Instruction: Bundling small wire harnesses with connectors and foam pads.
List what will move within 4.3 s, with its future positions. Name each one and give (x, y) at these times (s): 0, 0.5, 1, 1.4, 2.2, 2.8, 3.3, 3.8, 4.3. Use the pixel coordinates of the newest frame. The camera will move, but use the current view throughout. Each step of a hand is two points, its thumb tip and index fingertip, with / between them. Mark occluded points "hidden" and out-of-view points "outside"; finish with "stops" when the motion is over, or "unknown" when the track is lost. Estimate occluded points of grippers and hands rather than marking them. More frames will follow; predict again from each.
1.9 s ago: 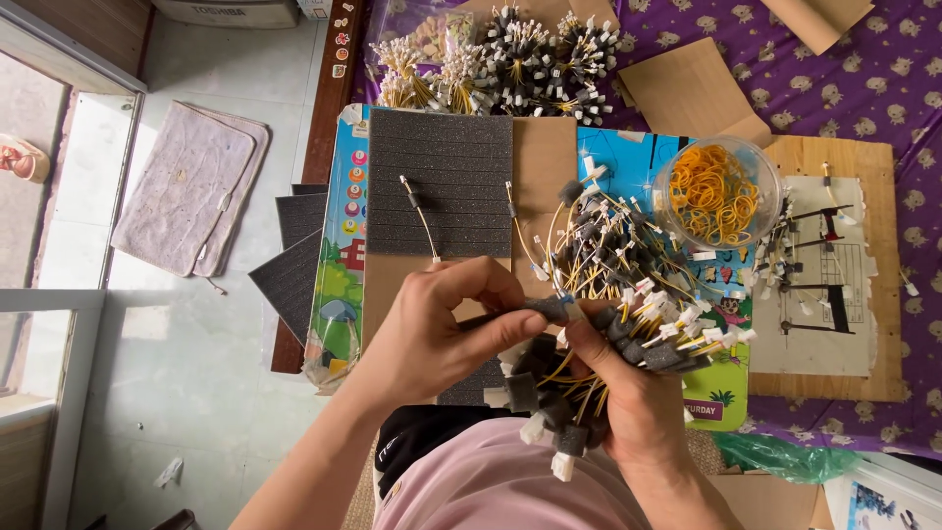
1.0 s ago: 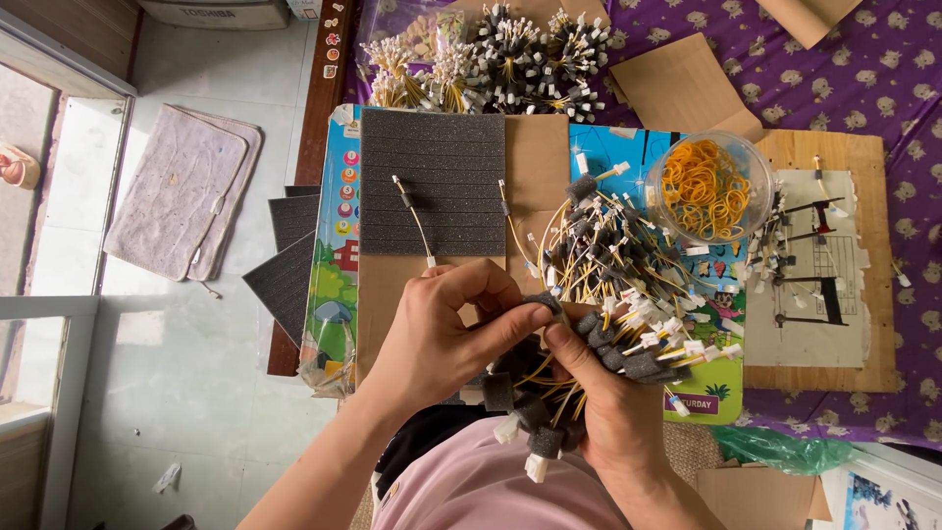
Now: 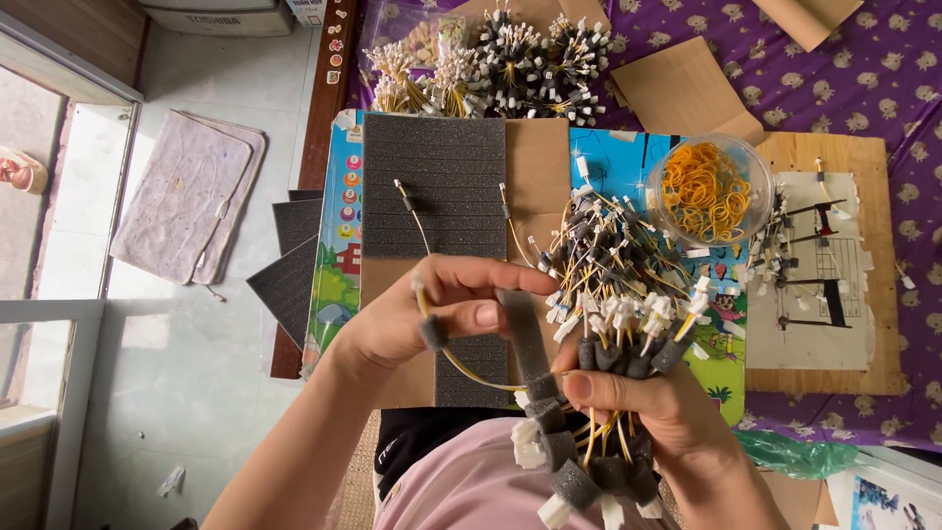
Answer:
bundle of foam-padded wire harnesses: (606, 386) (606, 367) (612, 357) (625, 361) (616, 369) (601, 382) (620, 351) (574, 340) (582, 359)
yellow wire harness with white connectors: (453, 361) (483, 384) (501, 301) (516, 235) (473, 320) (559, 361) hidden hidden hidden
yellow wire harness with white connectors: hidden hidden hidden (489, 286) (489, 286) (489, 286) (489, 286) (504, 311) (518, 312)
dark gray foam strip: (527, 339) (544, 343) (560, 295) (558, 293) (542, 330) hidden hidden hidden hidden
left hand: (498, 318)/(545, 286) (552, 363)/(557, 337) (523, 326)/(555, 317) (546, 344)/(572, 324) (558, 349)/(571, 317) (546, 409)/(490, 417) (482, 300)/(484, 291) (490, 309)/(490, 311) (498, 303)/(499, 307)
right hand: (569, 384)/(566, 370) (569, 328)/(578, 330) (589, 310)/(583, 314) (587, 330)/(585, 325) (578, 330)/(575, 318) (566, 356)/(524, 329) (585, 332)/(583, 344) (530, 317)/(539, 320) (550, 347)/(545, 352)

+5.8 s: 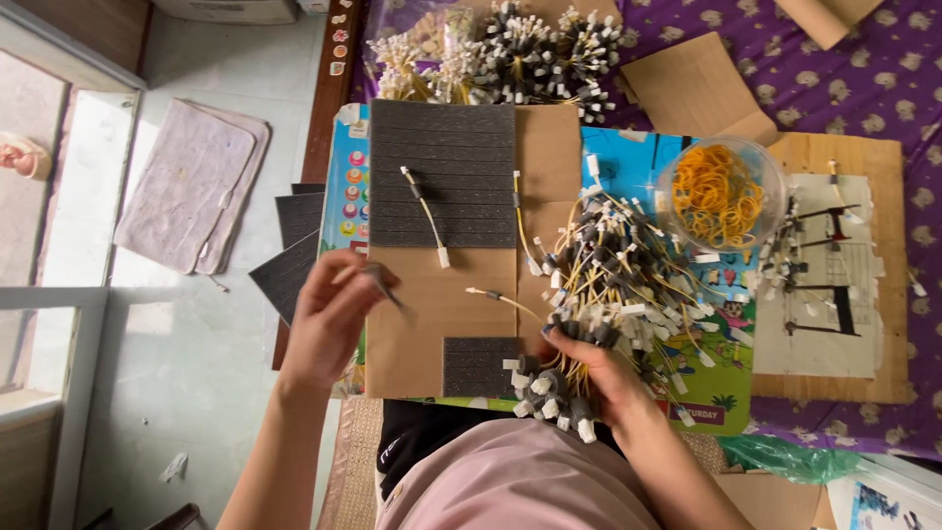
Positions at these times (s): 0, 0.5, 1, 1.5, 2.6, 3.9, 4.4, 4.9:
bundle of foam-padded wire harnesses: (581, 361) (579, 372) (576, 380) (586, 378) (590, 383) (595, 383) (605, 383) (590, 384)
yellow wire harness with white connectors: (520, 306) (493, 301) (506, 305) (505, 290) (506, 379) (489, 320) (496, 339) (469, 372)
dark gray foam strip: (383, 284) (518, 316) (524, 323) (520, 314) (517, 332) (526, 323) (526, 340) (510, 347)
left hand: (368, 281)/(368, 263) (521, 329)/(512, 257) (527, 335)/(501, 289) (487, 324)/(487, 323) (496, 318)/(506, 308) (527, 368)/(543, 336) (528, 377)/(550, 323) (534, 363)/(537, 349)
right hand: (557, 329)/(548, 334) (549, 332)/(561, 290) (540, 353)/(547, 321) (561, 333)/(553, 317) (543, 345)/(559, 376) (562, 353)/(561, 331) (562, 357)/(560, 330) (553, 345)/(542, 336)

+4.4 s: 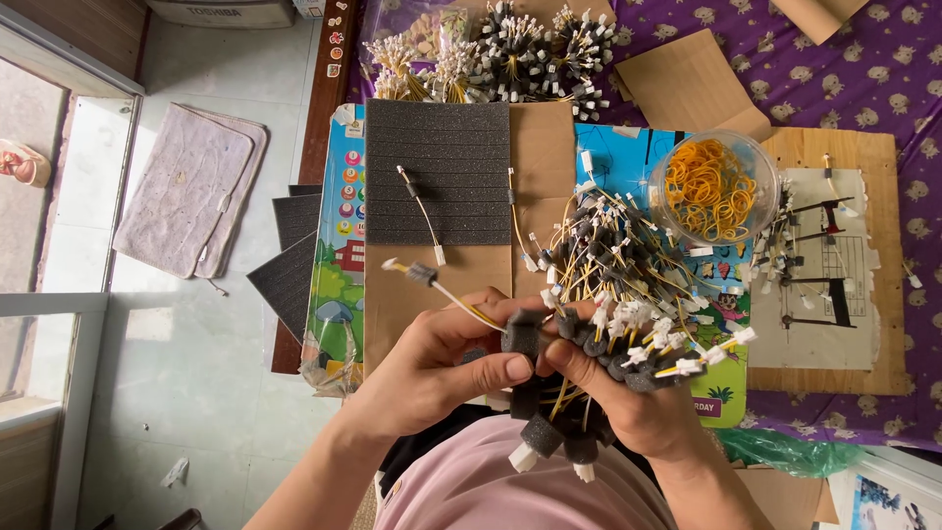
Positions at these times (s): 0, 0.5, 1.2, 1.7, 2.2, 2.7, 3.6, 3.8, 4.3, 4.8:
bundle of foam-padded wire harnesses: (601, 374) (586, 376) (589, 367) (596, 354) (583, 355) (587, 376) (565, 382) (563, 377) (569, 360) (579, 366)
yellow wire harness with white connectors: (474, 311) (451, 347) hidden hidden hidden hidden hidden hidden hidden hidden
yellow wire harness with white connectors: (425, 213) (425, 213) (425, 213) (412, 212) (523, 319) (536, 330) (494, 387) (488, 390) (475, 313) (484, 261)
dark gray foam strip: hidden hidden hidden hidden hidden hidden hidden (471, 338) (418, 295) (513, 308)
left hand: (523, 368)/(544, 315) (528, 353)/(532, 340) (525, 375)/(495, 407) (436, 248)/(440, 240) (507, 331)/(530, 319) (524, 352)/(539, 332) (500, 356)/(500, 337) (491, 355)/(475, 327) (410, 311)/(419, 249) (512, 322)/(498, 261)
right hand: (558, 349)/(556, 323) (549, 338)/(538, 329) (557, 345)/(547, 349) (559, 315)/(562, 319) (544, 334)/(547, 335) (554, 360)/(558, 376) (527, 365)/(524, 369) (531, 375)/(525, 380) (516, 355)/(510, 337) (533, 328)/(543, 300)

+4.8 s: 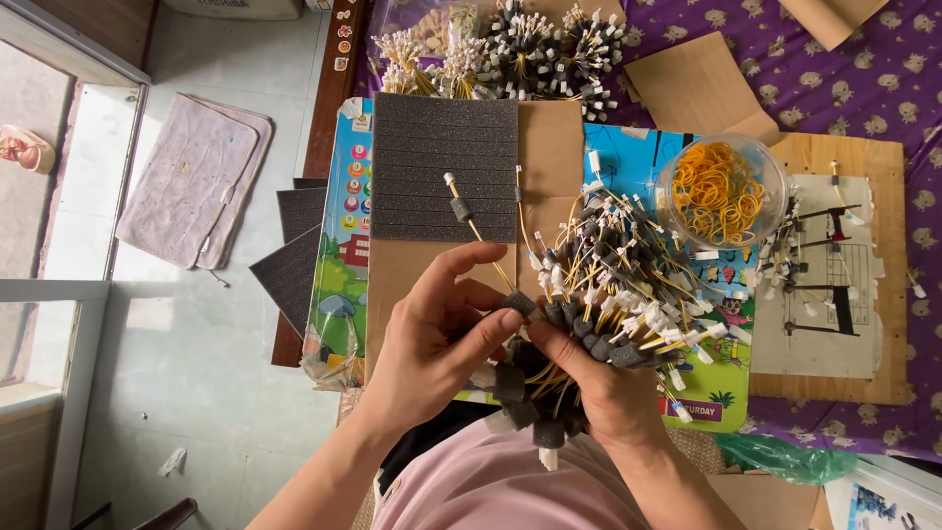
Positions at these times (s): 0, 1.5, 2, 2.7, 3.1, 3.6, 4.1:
bundle of foam-padded wire harnesses: (581, 365) (593, 389) (606, 364) (607, 385) (603, 384) (602, 353) (594, 379)
yellow wire harness with white connectors: (490, 256) (476, 385) (504, 281) (466, 287) (460, 319) hidden hidden
dark gray foam strip: (517, 305) (502, 328) (542, 310) (528, 325) (524, 332) hidden hidden
left hand: (516, 319)/(503, 257) (475, 298)/(490, 274) (524, 357)/(528, 346) (522, 374)/(546, 306) (525, 369)/(529, 300) (530, 353)/(531, 398) (557, 386)/(504, 409)
right hand: (536, 326)/(547, 299) (551, 366)/(542, 353) (571, 321)/(576, 298) (556, 350)/(558, 332) (559, 352)/(562, 318) (560, 316)/(545, 318) (568, 349)/(537, 342)

